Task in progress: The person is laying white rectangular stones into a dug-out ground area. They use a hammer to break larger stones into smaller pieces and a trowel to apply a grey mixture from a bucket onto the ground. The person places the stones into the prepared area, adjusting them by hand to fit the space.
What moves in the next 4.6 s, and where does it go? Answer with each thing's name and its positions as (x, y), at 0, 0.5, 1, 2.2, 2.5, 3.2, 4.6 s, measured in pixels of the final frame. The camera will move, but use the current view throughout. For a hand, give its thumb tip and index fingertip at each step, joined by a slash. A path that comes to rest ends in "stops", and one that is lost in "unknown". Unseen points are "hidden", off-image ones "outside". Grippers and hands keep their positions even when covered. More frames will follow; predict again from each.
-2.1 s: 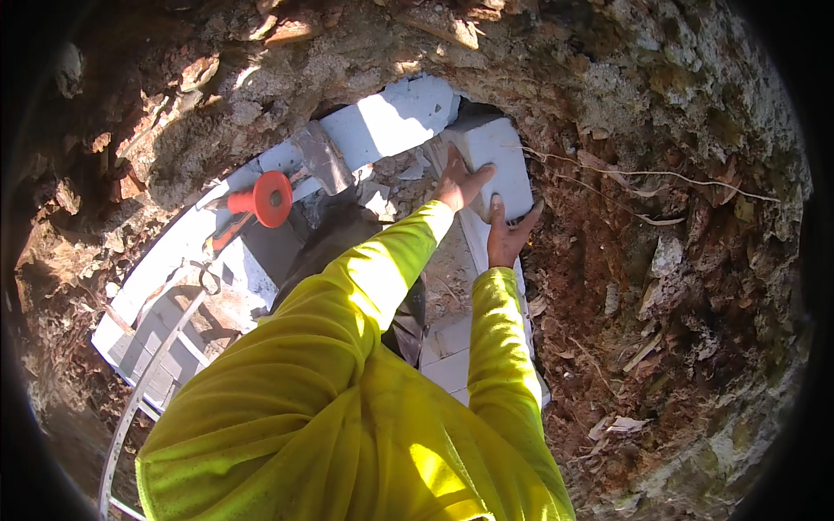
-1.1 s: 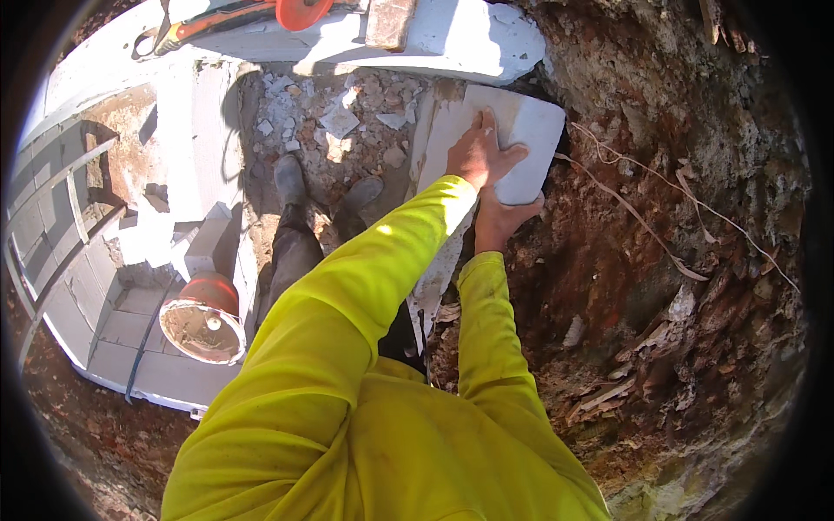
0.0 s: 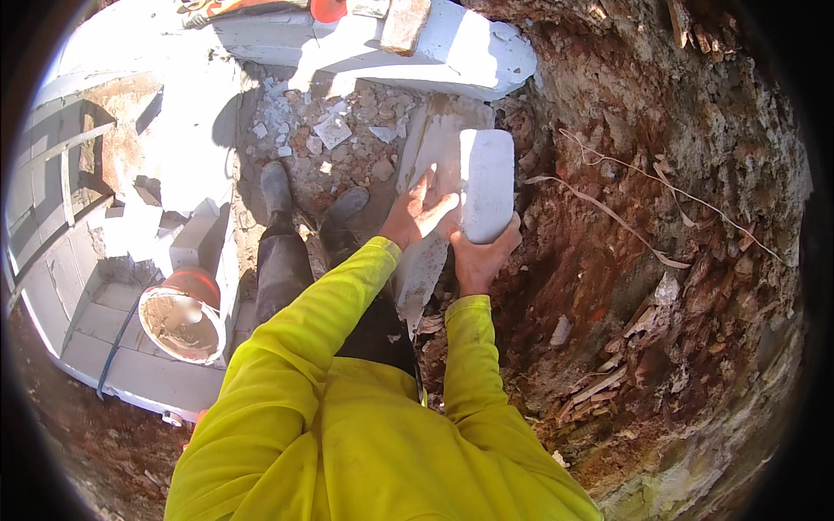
white rectangular stone block: (486, 185) (339, 147) (357, 132) stops
chisel with orange hand guard: (328, 8) (328, 8) (324, 19) (576, 252) (578, 246) (575, 226) (582, 198)
short sledge hammer: (405, 25) (405, 25) (412, 13) (497, 361) (562, 450) (577, 299) (580, 258)
left hand: (450, 199)/(428, 164) (294, 87)/(286, 50) (312, 13)/outside (577, 266)/(589, 250) (580, 243)/(598, 238) (576, 231)/(595, 222) (579, 206)/(599, 190)
right hand: (454, 224)/(509, 211) (385, 134)/(396, 124) (362, 27)/(339, 40) (447, 362)/(449, 363) (506, 395)/(518, 385) (525, 313)/(523, 317) (528, 251)/(533, 253)

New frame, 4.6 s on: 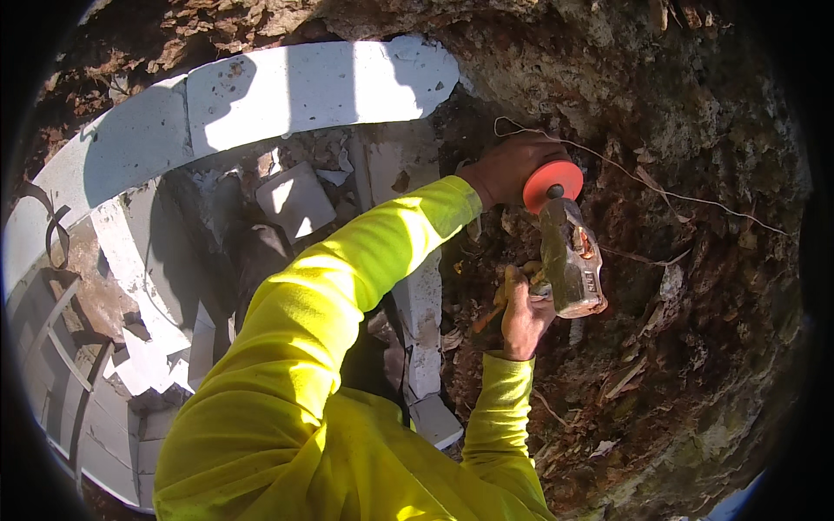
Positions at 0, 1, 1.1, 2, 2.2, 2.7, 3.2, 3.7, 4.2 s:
chisel with orange hand guard: (553, 186) (524, 214) (527, 208) (476, 181) (440, 213) (514, 226) (467, 215) (471, 169) (321, 276)
short sledge hammer: (572, 258) (582, 419) (538, 259) (486, 236) (458, 279) (576, 422) (512, 351) (542, 307) (452, 135)
left hand: (552, 197)/(569, 173) (531, 200)/(536, 189) (526, 195)/(532, 180) (484, 183)/(485, 159) (458, 215)/(457, 195) (522, 223)/(531, 211) (476, 208)/(479, 195) (470, 188)/(473, 170) (336, 286)/(327, 262)
right hand: (517, 271)/(523, 270) (519, 322)/(525, 339) (495, 280)/(505, 280) (463, 263)/(465, 253) (449, 295)/(446, 279) (505, 337)/(513, 337) (470, 347)/(464, 339) (480, 294)/(480, 297) (436, 179)/(438, 180)

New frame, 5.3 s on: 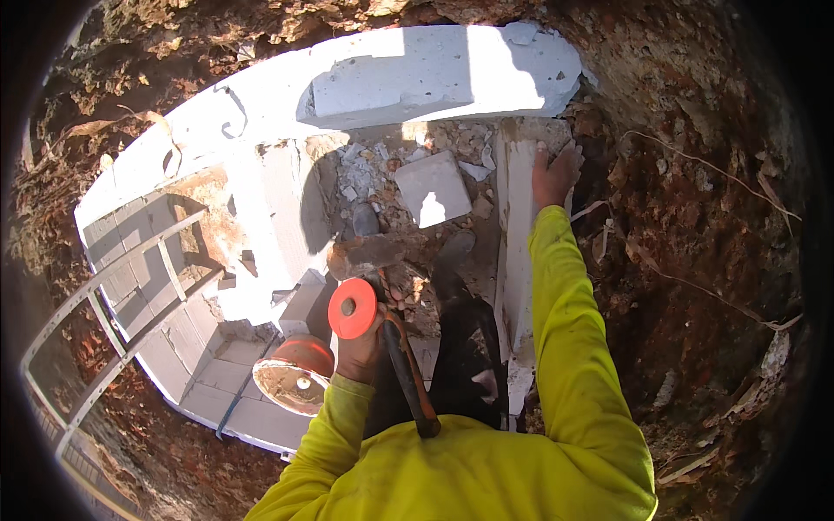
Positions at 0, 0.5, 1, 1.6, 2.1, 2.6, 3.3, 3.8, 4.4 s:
white rectangular stone block: (433, 189) (433, 189) (433, 189) (415, 204) (429, 234) (574, 174) stops
chisel with orange hand guard: (352, 307) (258, 138) (242, 104) (243, 111) stops
short sledge hammer: (365, 254) (311, 87) (308, 124) stops
left hand: (373, 304)/(367, 286) (265, 128)/(271, 89) (226, 135)/(208, 96) (307, 282)/(281, 265) (341, 324)/(326, 300) (514, 196)/(493, 181) (549, 168)/(522, 155) (526, 168)/(521, 166) (535, 180)/(521, 172)
right hand: (528, 154)/(545, 141) (459, 234)/(465, 217) (451, 216)/(459, 201) (428, 215)/(429, 188) (440, 270)/(456, 226) (561, 233)/(622, 199) (553, 229)/(616, 217) (548, 222)/(614, 210) (552, 225)/(616, 209)

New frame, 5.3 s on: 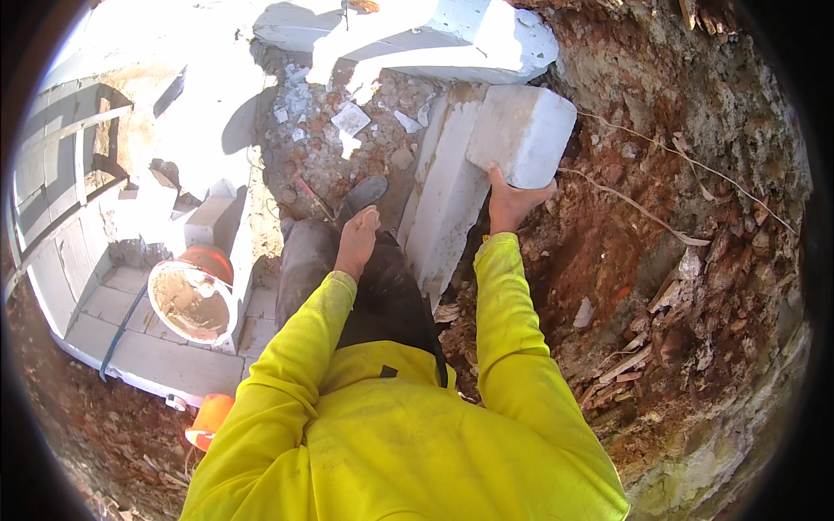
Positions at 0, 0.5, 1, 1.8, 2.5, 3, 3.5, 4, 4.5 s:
white rectangular stone block: (521, 134) (521, 133) (444, 289) (400, 257) (193, 118) (194, 123) (192, 126) (188, 121) (188, 121)
trowel with wooden handle: (208, 283) (208, 283) (208, 283) (208, 283) (208, 283) (208, 283) (208, 283) (208, 283) (196, 310)
left hand: (373, 212)/(376, 209) (313, 294)/(313, 280) (281, 337)/(282, 315) (365, 270)/(339, 241) (200, 144)/(155, 143) (185, 151)/(146, 149) (192, 152)/(153, 150) (152, 312)/(143, 315) (177, 325)/(167, 309)
right hand: (494, 166)/(552, 175) (500, 171)/(559, 173) (422, 326)/(473, 319) (403, 308)/(445, 270) (237, 147)/(260, 126) (424, 114)/(447, 98) (406, 322)/(420, 308) (225, 300)/(217, 288) (224, 317)/(216, 296)

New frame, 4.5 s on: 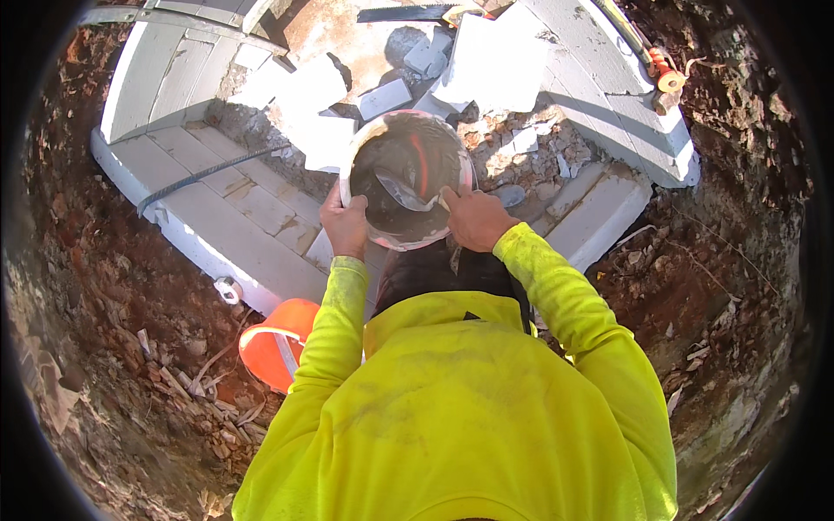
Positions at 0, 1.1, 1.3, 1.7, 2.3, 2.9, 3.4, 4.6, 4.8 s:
red mortar bucket: (407, 180) (575, 182) (557, 186) (577, 192) (603, 192) (631, 242) (590, 203) (558, 188) (550, 184)
trowel with wooden handle: (414, 195) (627, 248) (632, 218) (619, 194) (603, 227) (550, 181) (613, 244) (582, 200) (564, 188)
left hand: (363, 198)/(357, 175) (535, 154)/(550, 129) (513, 166)/(521, 144) (539, 184)/(540, 163) (584, 164)/(596, 148) (640, 217)/(668, 194) (567, 169)/(582, 149) (525, 161)/(527, 142) (518, 157)/(518, 138)
right hand: (451, 219)/(450, 195) (604, 288)/(605, 270) (619, 240)/(620, 235) (598, 216)/(614, 216) (599, 287)/(612, 273) (575, 264)/(579, 235) (603, 293)/(603, 276) (571, 198)/(563, 205) (571, 206)/(565, 208)

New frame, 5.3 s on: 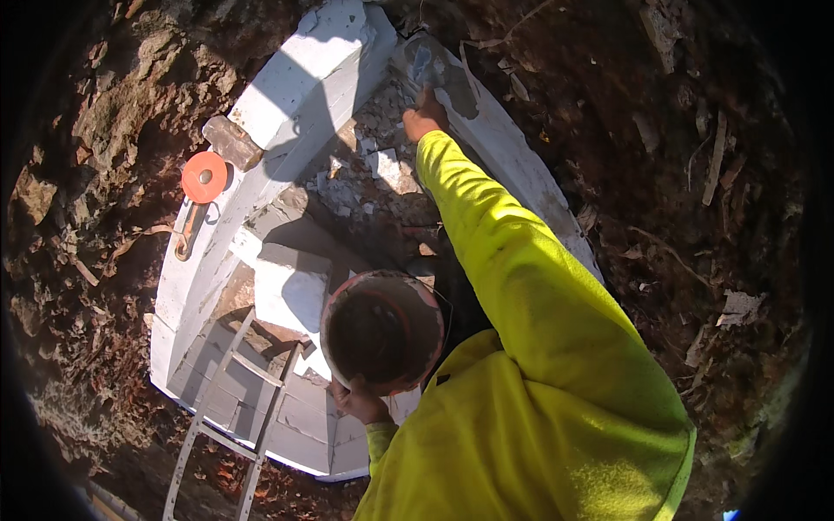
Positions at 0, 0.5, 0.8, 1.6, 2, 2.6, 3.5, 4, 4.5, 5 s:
white rectangular stone block: (291, 288) (291, 288) (291, 288) (291, 288) (291, 288) (291, 288) (291, 299) (435, 163) (440, 64) (433, 61)
red mortar bucket: (382, 333) (386, 336) (386, 342) (389, 348) (373, 380) (399, 393) stops
trowel with wooden handle: (422, 68) (434, 112) (416, 95) (453, 114) (419, 253) (398, 384) (398, 384) hidden hidden hidden
left hand: (358, 377)/(347, 359) (361, 382)/(350, 365) (365, 386)/(354, 370) (367, 390)/(357, 375) (390, 400)/(378, 391) (421, 400)/(414, 395) (387, 446)/(381, 450) (372, 397)/(355, 394) (375, 360)/(352, 353) (433, 222)/(416, 208)
right hand: (410, 109)/(419, 107) (421, 139)/(430, 133) (410, 132)/(419, 119) (452, 145)/(460, 130) (463, 280)/(449, 261) (365, 310)/(356, 282) (306, 303)/(303, 258) (471, 182)/(467, 114) (459, 85)/(468, 36) (459, 95)/(481, 43)

